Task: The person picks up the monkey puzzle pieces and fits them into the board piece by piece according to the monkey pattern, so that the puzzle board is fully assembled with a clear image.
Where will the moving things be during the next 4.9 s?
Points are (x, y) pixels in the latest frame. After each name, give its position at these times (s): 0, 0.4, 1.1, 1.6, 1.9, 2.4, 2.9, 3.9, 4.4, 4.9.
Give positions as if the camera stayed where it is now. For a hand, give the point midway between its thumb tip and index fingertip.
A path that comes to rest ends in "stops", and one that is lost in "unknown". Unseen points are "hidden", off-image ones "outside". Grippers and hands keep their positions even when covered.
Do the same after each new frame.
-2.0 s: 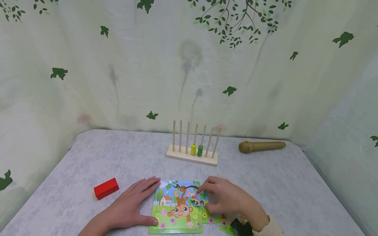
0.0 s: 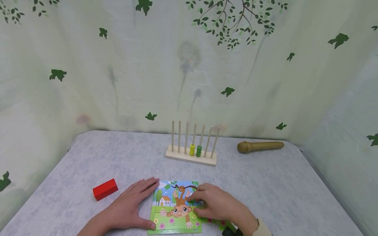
green corner puzzle piece with yellow and pink flowers: (208, 220) (208, 220) (208, 220) (208, 220) (208, 220) (208, 220) (207, 214) (208, 208) (197, 203) (188, 203)
right hand: (185, 206) (186, 206) (185, 207) (187, 208) (190, 209) (197, 210) (201, 215) (201, 207) (192, 200) (183, 201)

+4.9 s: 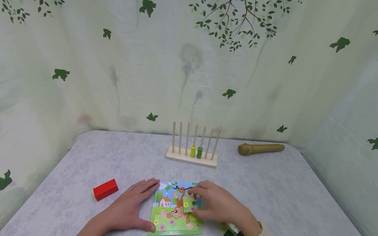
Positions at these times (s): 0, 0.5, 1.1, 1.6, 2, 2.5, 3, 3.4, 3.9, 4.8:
green corner puzzle piece with yellow and pink flowers: (190, 204) (180, 209) (167, 219) (162, 221) stops
right hand: (184, 202) (173, 207) (163, 217) (158, 222) (156, 222) (156, 223) (156, 222) (156, 222) (159, 222) (171, 215)

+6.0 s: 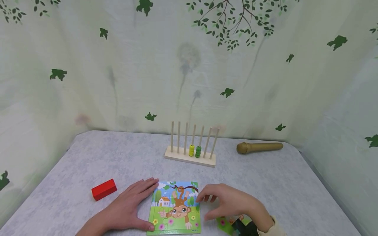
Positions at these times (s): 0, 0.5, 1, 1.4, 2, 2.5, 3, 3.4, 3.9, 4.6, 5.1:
green edge puzzle piece with pink flower and monkey chin: (225, 224) (225, 224) (227, 225) (226, 225) (225, 226) (224, 226) (224, 225) (221, 224) (215, 211) (215, 206) (213, 205)
right hand: (195, 209) (203, 210) (210, 212) (210, 215) (211, 218) (211, 218) (211, 222) (208, 223) (202, 212) (209, 207) (207, 205)

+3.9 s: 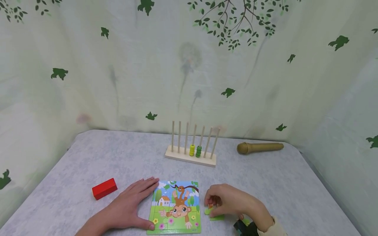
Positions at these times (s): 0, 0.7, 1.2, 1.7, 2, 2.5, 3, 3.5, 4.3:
green edge puzzle piece with pink flower and monkey chin: (215, 210) (215, 206) (213, 205) (212, 202) (211, 201) (202, 201) (192, 205) (184, 212) (176, 220)
right hand: (202, 212) (209, 207) (207, 204) (205, 203) (204, 202) (196, 202) (186, 205) (178, 211) (170, 218)

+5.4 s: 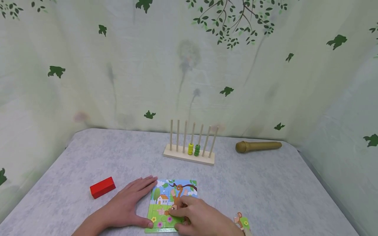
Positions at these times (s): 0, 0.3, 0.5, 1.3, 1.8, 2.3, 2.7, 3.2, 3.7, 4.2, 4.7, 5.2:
right hand: (165, 219) (167, 219) (168, 219) (178, 214) (192, 204) (201, 204) (211, 207) (222, 211) (229, 218) (231, 222) (229, 222) (223, 215)

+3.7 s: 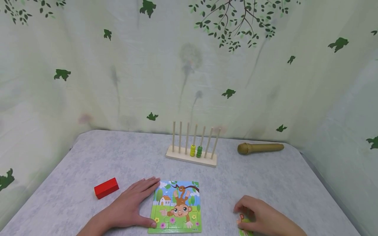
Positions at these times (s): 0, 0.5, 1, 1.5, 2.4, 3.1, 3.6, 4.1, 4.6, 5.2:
green corner puzzle piece with monkey hand and yellow flower: (245, 224) (246, 224) (245, 223) (239, 218) (237, 218) (236, 216) (231, 210) (224, 208) (214, 208) (200, 212)
right hand: (231, 219) (233, 224) (231, 224) (225, 216) (227, 220) (223, 218) (219, 211) (213, 209) (203, 209) (190, 214)

